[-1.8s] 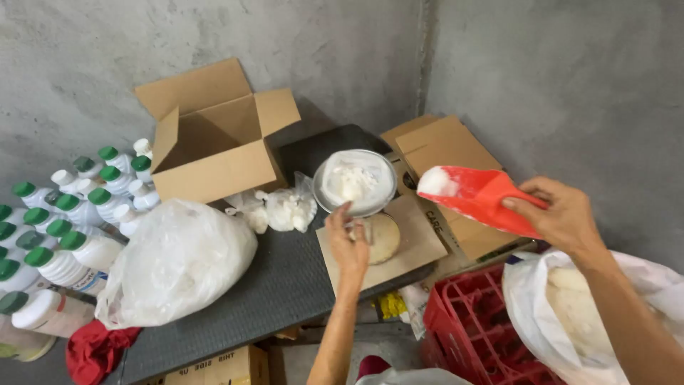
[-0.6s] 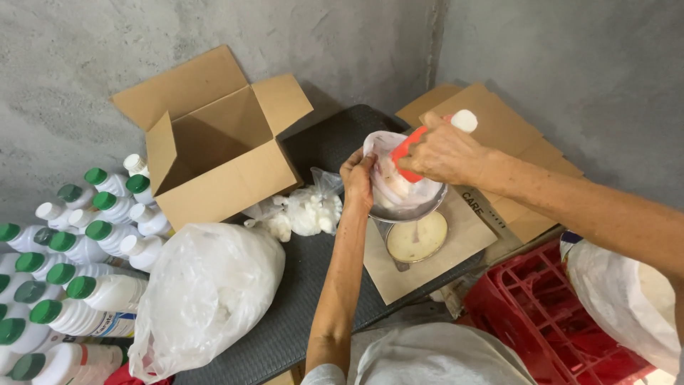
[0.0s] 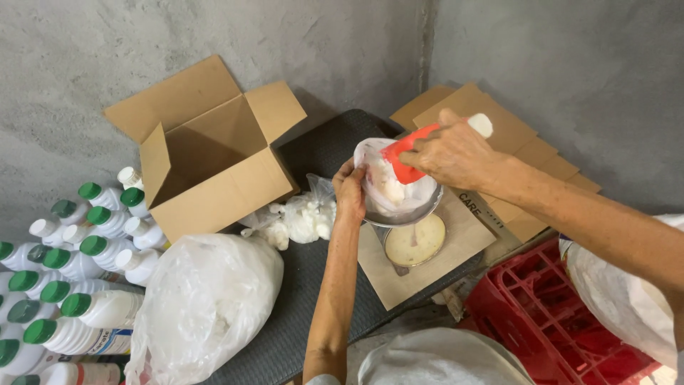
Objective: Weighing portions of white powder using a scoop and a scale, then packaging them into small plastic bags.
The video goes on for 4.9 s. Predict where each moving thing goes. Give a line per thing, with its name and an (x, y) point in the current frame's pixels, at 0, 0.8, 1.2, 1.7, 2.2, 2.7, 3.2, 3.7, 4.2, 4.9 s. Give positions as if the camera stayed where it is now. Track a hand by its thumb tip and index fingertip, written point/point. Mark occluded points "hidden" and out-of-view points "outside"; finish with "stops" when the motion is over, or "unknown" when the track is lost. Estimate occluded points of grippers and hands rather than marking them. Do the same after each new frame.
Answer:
red plastic scoop: (415, 150) (431, 157) (426, 155) (463, 165) outside (659, 273) stops
small plastic bag of white powder: (390, 182) (395, 177) (399, 179) (407, 178) (405, 174) (405, 174) (405, 174) (405, 174) (405, 174) (383, 170)
left hand: (363, 167)/(365, 156) (372, 176)/(351, 164) (384, 190)/(378, 188) (382, 189)/(364, 173) (548, 218)/(543, 219) (660, 238)/(658, 224) outside (650, 259)/(648, 229) (402, 216)/(392, 198) (356, 162)/(357, 159)
right hand: (420, 161)/(420, 162) (458, 170)/(450, 167) (458, 166)/(453, 154) (510, 166)/(516, 162) outside outside outside (673, 223)/(661, 213) (476, 189)/(472, 174) (409, 149)/(416, 143)

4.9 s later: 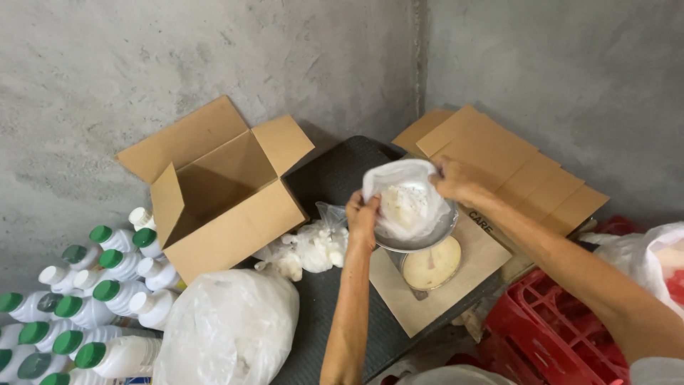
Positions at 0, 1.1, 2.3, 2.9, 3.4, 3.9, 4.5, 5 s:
small plastic bag of white powder: (405, 202) (397, 210) (406, 208) (405, 218) (406, 210) (396, 202) (416, 206) (416, 209)
left hand: (377, 196)/(377, 192) (351, 164)/(345, 151) (400, 170)/(392, 168) (372, 70)/(355, 52) (410, 250)/(371, 188) (375, 224)/(375, 205) (438, 239)/(409, 207) (414, 197)/(404, 187)
right hand: (429, 179)/(435, 172) (400, 149)/(391, 144) (395, 41)/(390, 27) (388, 218)/(380, 193) (373, 143)/(366, 118) (390, 108)/(386, 89) (378, 141)/(367, 127) (401, 152)/(390, 127)

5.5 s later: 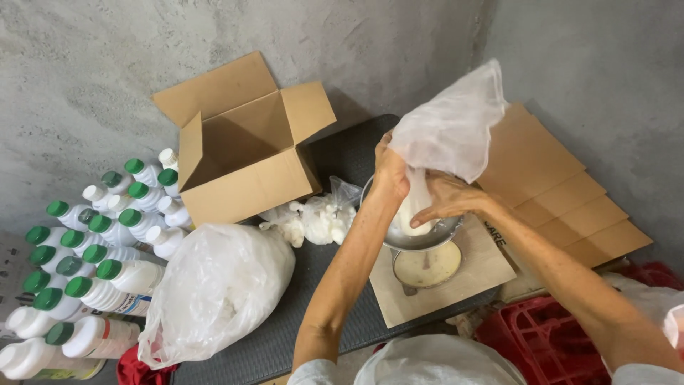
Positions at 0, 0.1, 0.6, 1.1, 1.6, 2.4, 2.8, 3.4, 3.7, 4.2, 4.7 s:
small plastic bag of white powder: (419, 192) (416, 190) (414, 204) (413, 208) (415, 206) (413, 204) (442, 204) (409, 205) (415, 205) (404, 193) (420, 208)
left hand: (409, 131)/(403, 127) (410, 122)/(407, 115) (410, 212)/(402, 173) (418, 186)/(422, 182) (414, 179)/(418, 191) (416, 187)/(417, 177) (417, 173)/(417, 169) (398, 190)/(404, 186) (395, 188)/(403, 191) (401, 193)/(405, 190) (406, 193)/(408, 189)
right hand: (413, 227)/(423, 168) (403, 227)/(403, 171) (395, 167)/(401, 180) (474, 75)/(468, 82) (444, 168)/(431, 129) (484, 243)/(470, 251) (386, 228)/(388, 245) (435, 154)/(419, 153) (433, 185)/(430, 173) (410, 204)/(408, 191) (415, 187)/(416, 177)

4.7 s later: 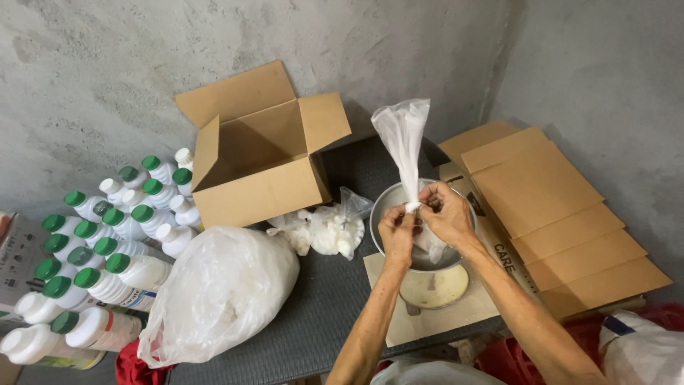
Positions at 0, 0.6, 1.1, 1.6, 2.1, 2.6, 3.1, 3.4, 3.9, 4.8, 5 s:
small plastic bag of white powder: (425, 227) (436, 230) (460, 239) (481, 234) (471, 227) (432, 249) (294, 289) (274, 272) (263, 232) (155, 244) (155, 244)
large white plastic bag: (222, 293) (222, 293) (222, 293) (222, 293) (222, 293) (222, 293) (222, 293) (220, 286) (216, 291) (228, 269) (216, 272)
left hand: (412, 211)/(414, 206) (420, 211)/(423, 206) (413, 209)/(417, 205) (441, 208)/(431, 208) (442, 197)/(435, 193) (426, 200)/(418, 192) (290, 228)/(286, 218) (272, 287)/(267, 266) (267, 287)/(267, 273) (219, 282)/(221, 261) (202, 275)/(190, 257)
right hand: (422, 206)/(423, 196) (424, 207)/(423, 203) (433, 216)/(430, 214) (438, 198)/(440, 193) (433, 183)/(432, 166) (422, 208)/(414, 195) (332, 238)/(327, 235) (318, 255)/(318, 247) (304, 224)/(313, 213) (266, 233)/(267, 218) (252, 237)/(256, 219)

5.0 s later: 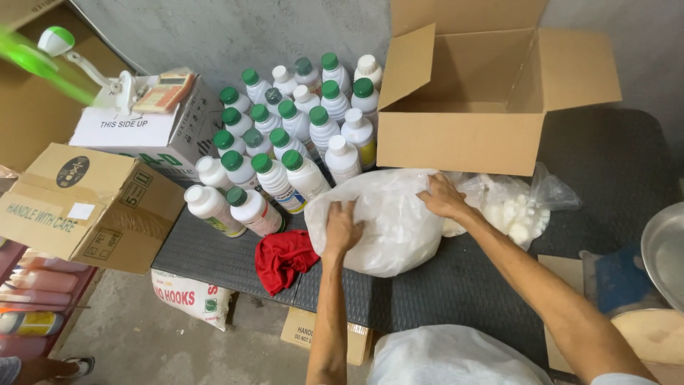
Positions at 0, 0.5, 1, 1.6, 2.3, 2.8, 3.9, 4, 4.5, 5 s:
large white plastic bag: (377, 220) (375, 228) (370, 226) (379, 228) (370, 240) (369, 248) stops
small empty clear plastic bag: hidden hidden hidden hidden hidden (397, 227) (390, 218) (389, 217) (401, 213) (417, 234)
left hand: (358, 215)/(353, 193) (353, 199)/(359, 206) (396, 216)/(382, 200) (363, 200)/(357, 202) (389, 226)/(384, 215) (383, 217)/(384, 208) (337, 218)/(337, 208) (334, 220)/(336, 209) (364, 222)/(363, 211) (400, 224)/(405, 223)
right hand: (415, 195)/(423, 176) (388, 221)/(388, 197) (400, 196)/(399, 189) (408, 255)/(415, 218) (415, 221)/(419, 218) (408, 226)/(405, 212) (440, 208)/(437, 202) (440, 211)/(436, 205) (435, 191)/(429, 187) (431, 213)/(425, 212)

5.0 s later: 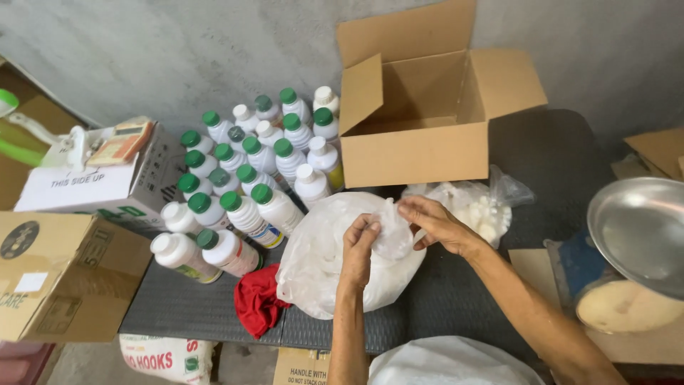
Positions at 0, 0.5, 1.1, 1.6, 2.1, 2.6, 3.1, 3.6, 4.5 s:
small empty clear plastic bag: (392, 231) (427, 242) (581, 327) (653, 364) outside outside (638, 382) outside outside
left hand: (375, 223)/(379, 222) (380, 218)/(387, 212) (512, 281)/(515, 284) (591, 297)/(597, 300) (590, 312)/(607, 319) outside/(633, 371) (573, 306)/(590, 308) (596, 376)/(601, 342) (592, 351)/(586, 339)
right hand: (401, 209)/(396, 210) (470, 256)/(463, 253) (672, 308)/(655, 295) outside outside outside outside outside outside

